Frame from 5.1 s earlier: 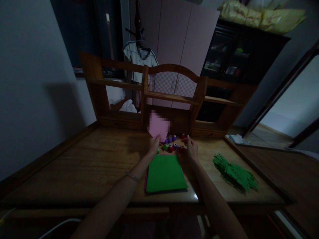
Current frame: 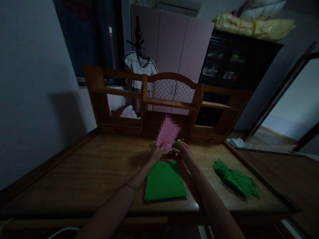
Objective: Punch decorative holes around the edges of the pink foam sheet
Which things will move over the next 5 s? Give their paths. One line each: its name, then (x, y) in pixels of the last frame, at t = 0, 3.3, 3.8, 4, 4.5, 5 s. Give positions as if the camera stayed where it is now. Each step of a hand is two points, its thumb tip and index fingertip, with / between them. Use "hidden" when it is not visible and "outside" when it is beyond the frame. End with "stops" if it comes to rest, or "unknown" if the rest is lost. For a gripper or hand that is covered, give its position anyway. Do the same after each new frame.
pink foam sheet: (167, 135) (171, 136) (172, 137) stops
right hand: (180, 142)/(177, 143) (176, 146)/(175, 144) stops

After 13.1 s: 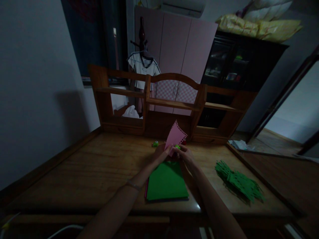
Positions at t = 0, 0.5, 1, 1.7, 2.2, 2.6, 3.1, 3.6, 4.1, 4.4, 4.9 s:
right hand: (176, 148)/(175, 147) (178, 146)/(175, 146) (183, 141)/(178, 145) stops

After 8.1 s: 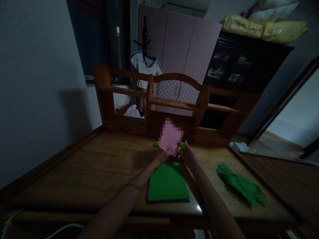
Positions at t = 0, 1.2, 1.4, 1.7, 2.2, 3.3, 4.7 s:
pink foam sheet: (170, 138) (175, 138) (175, 139) (174, 138) (168, 134) (159, 133) (158, 133)
small green craft punch: (182, 145) (183, 146) (183, 146) (183, 145) (183, 144) (179, 147) (175, 148)
left hand: (172, 147)/(173, 144) (170, 147)/(171, 149) (171, 147)/(172, 149) (171, 147)/(172, 147) (166, 143)/(167, 142) (161, 140)/(162, 144) (161, 140)/(163, 144)
right hand: (186, 143)/(180, 143) (186, 143)/(181, 144) (187, 143)/(182, 144) (187, 143)/(182, 142) (186, 143)/(182, 142) (179, 148)/(178, 143) (175, 150)/(176, 144)

